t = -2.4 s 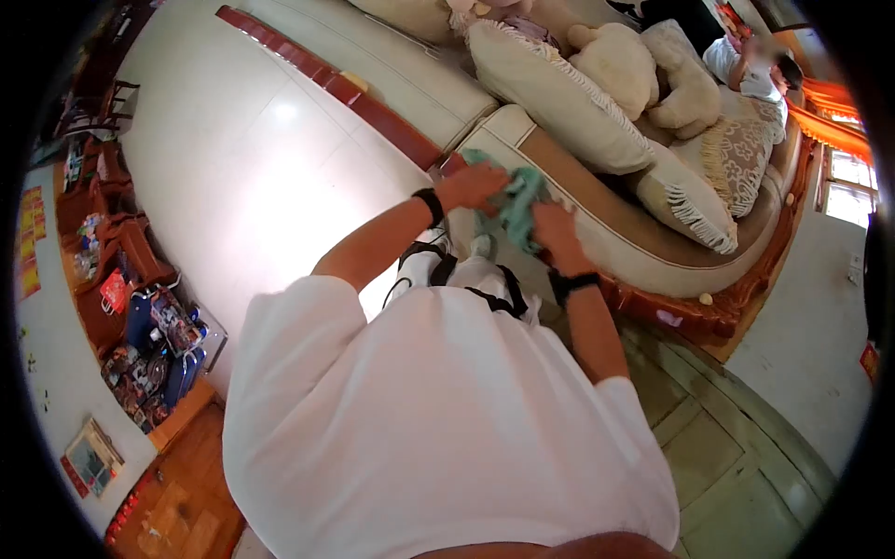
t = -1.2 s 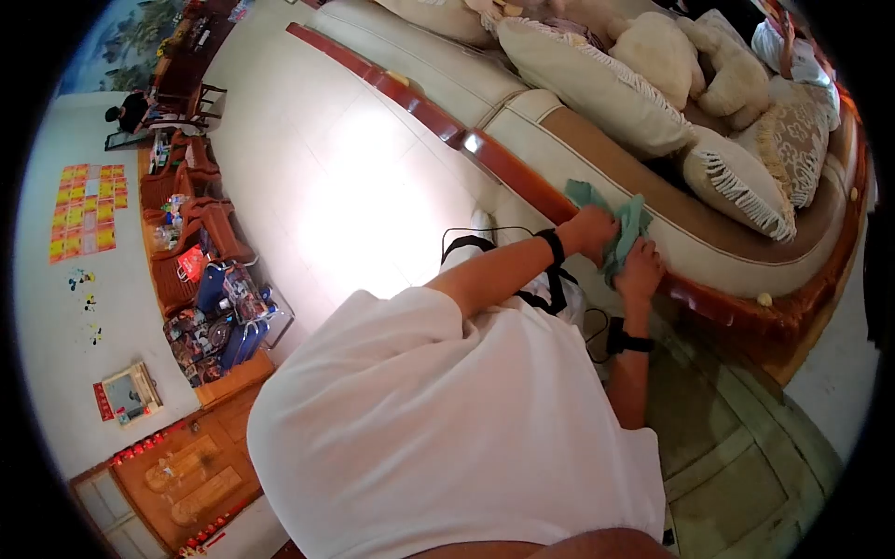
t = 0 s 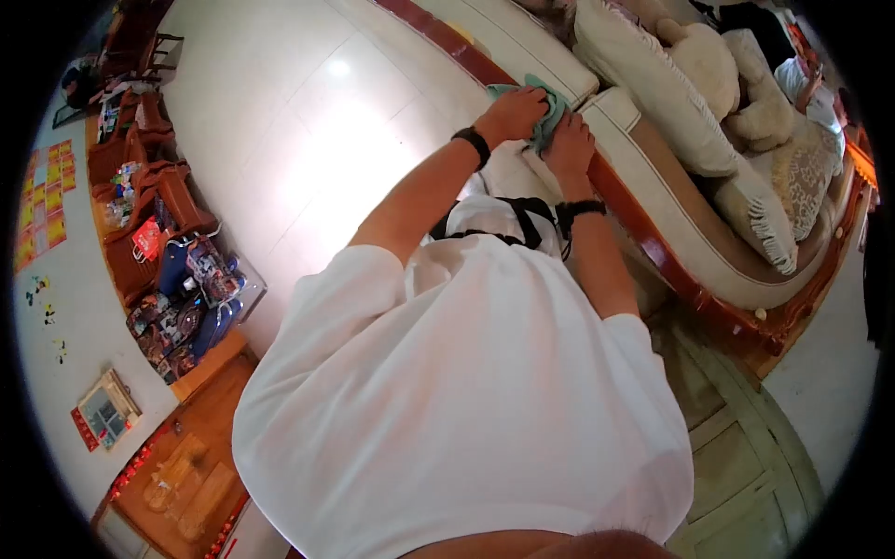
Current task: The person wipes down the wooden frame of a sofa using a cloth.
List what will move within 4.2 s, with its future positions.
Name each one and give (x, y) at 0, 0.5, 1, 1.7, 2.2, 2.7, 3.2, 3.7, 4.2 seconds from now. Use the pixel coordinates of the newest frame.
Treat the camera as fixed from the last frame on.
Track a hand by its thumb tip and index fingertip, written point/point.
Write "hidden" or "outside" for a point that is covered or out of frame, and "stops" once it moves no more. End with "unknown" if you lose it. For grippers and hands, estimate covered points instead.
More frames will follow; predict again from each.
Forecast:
green cleaning cloth: (545, 109) (547, 125) (456, 45) (513, 79) (416, 12) (454, 32) (440, 25) outside (415, 11)
left hand: (533, 127)/(539, 111) (533, 145)/(531, 137) (440, 66)/(442, 42) (496, 76)/(499, 66) (397, 21)/(398, 6) (437, 31)/(460, 8) (430, 27)/(446, 18) outside (399, 15)/(419, 4)
right hand: (547, 148)/(567, 115) (552, 158)/(570, 117) (466, 79)/(475, 40) (521, 98)/(530, 85) (423, 26)/(429, 22) (467, 39)/(468, 29) (431, 40)/(457, 13) outside (410, 24)/(434, 10)

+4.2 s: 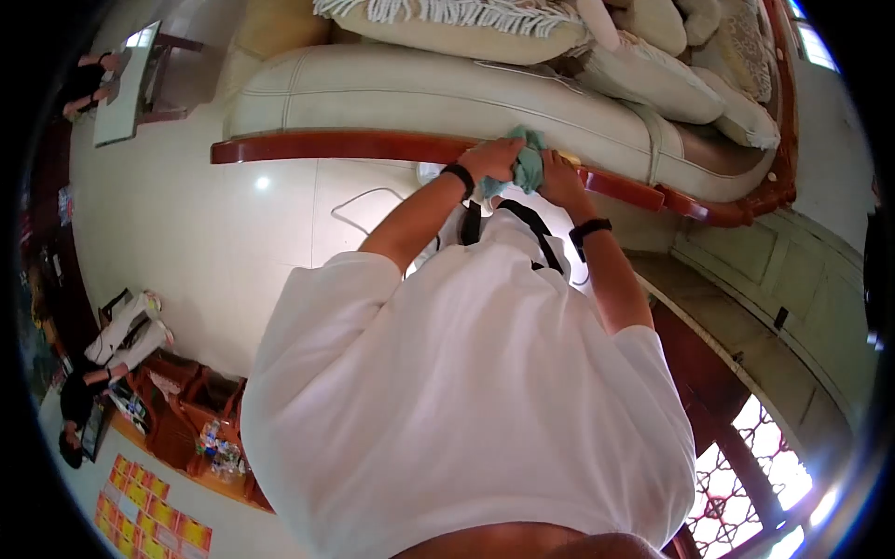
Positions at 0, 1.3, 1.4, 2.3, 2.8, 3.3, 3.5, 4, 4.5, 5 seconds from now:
green cleaning cloth: (523, 162) (657, 203) (647, 198) (417, 145) (348, 115) (525, 98) (479, 110) (382, 95) (503, 114) (387, 123)
left hand: (507, 173)/(516, 150) (641, 218)/(666, 193) (630, 211)/(657, 193) (398, 155)/(399, 122) (346, 125)/(337, 100) (331, 98)/(322, 98) (330, 101)/(325, 110) (327, 94)/(322, 106) (332, 102)/(328, 117) (374, 154)/(387, 128)
right hand: (535, 182)/(543, 154) (661, 222)/(668, 201) (647, 220)/(659, 200) (441, 159)/(426, 120) (368, 129)/(341, 110) (531, 121)/(529, 87) (472, 123)/(480, 109) (375, 106)/(391, 110) (494, 130)/(501, 133) (418, 152)/(396, 127)

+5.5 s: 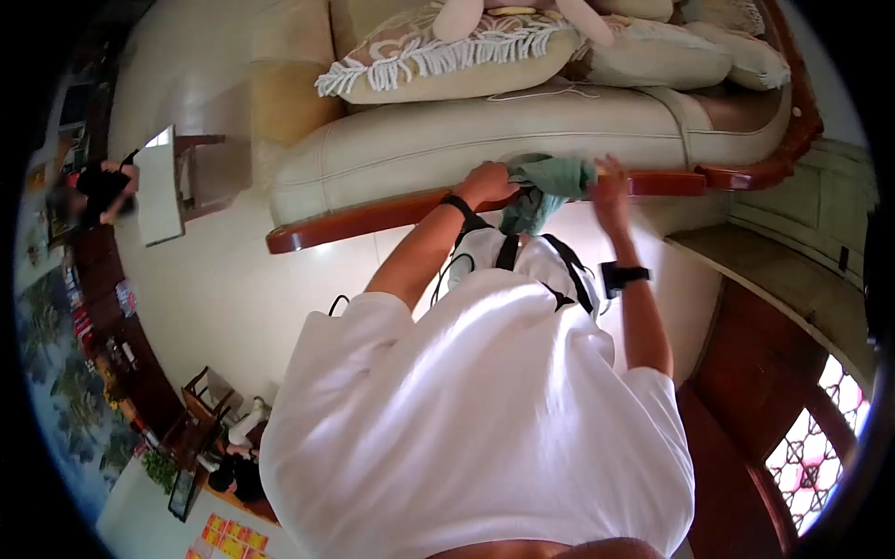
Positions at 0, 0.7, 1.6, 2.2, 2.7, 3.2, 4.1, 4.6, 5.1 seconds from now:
green cleaning cloth: (543, 184) (482, 167) (578, 194) (623, 174) (569, 165) (633, 138) (812, 341) (620, 170) (629, 170)
left hand: (516, 189)/(504, 180) (482, 188)/(472, 175) (562, 216)/(567, 185) (624, 177)/(618, 146) (741, 142)/(763, 89) (747, 144)/(786, 81) (717, 180)/(758, 111) (590, 164)/(596, 130) (636, 190)/(632, 153)

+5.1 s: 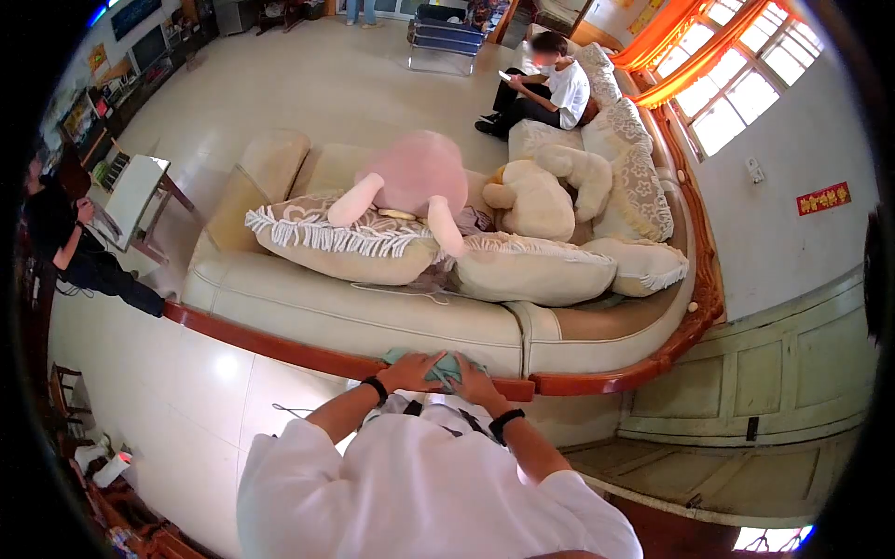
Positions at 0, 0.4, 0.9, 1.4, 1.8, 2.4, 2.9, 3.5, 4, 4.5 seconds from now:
green cleaning cloth: (439, 368) (434, 372) (428, 366) (492, 380) (422, 371) (414, 371) (520, 388) (468, 384) (500, 390) (475, 384)
left hand: (440, 385)/(446, 353) (429, 374)/(424, 356) (426, 373)/(413, 344) (481, 396)/(484, 364) (415, 390)/(411, 352) (409, 394)/(392, 359) (516, 409)/(508, 372) (461, 399)/(461, 369) (486, 399)/(502, 373) (454, 399)/(454, 393)
right hand: (449, 382)/(458, 356) (443, 382)/(445, 357) (442, 386)/(446, 356) (497, 406)/(506, 370) (425, 399)/(432, 358) (441, 402)/(429, 366) (541, 410)/(531, 387) (492, 402)/(485, 374) (523, 407)/(516, 381) (494, 406)/(489, 377)

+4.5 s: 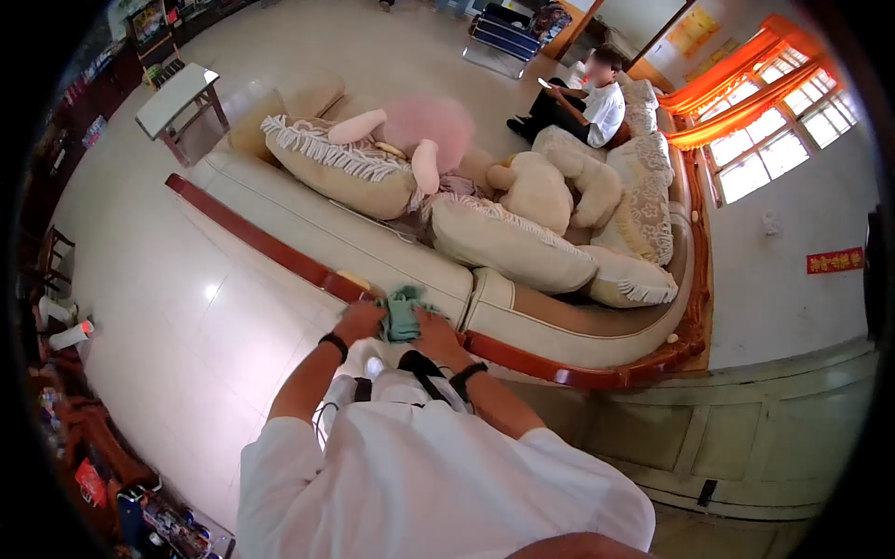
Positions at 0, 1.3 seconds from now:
green cleaning cloth: (403, 313) (474, 335)
left hand: (378, 322)/(380, 315) (435, 360)/(448, 325)
right hand: (415, 344)/(419, 311) (476, 375)/(500, 338)

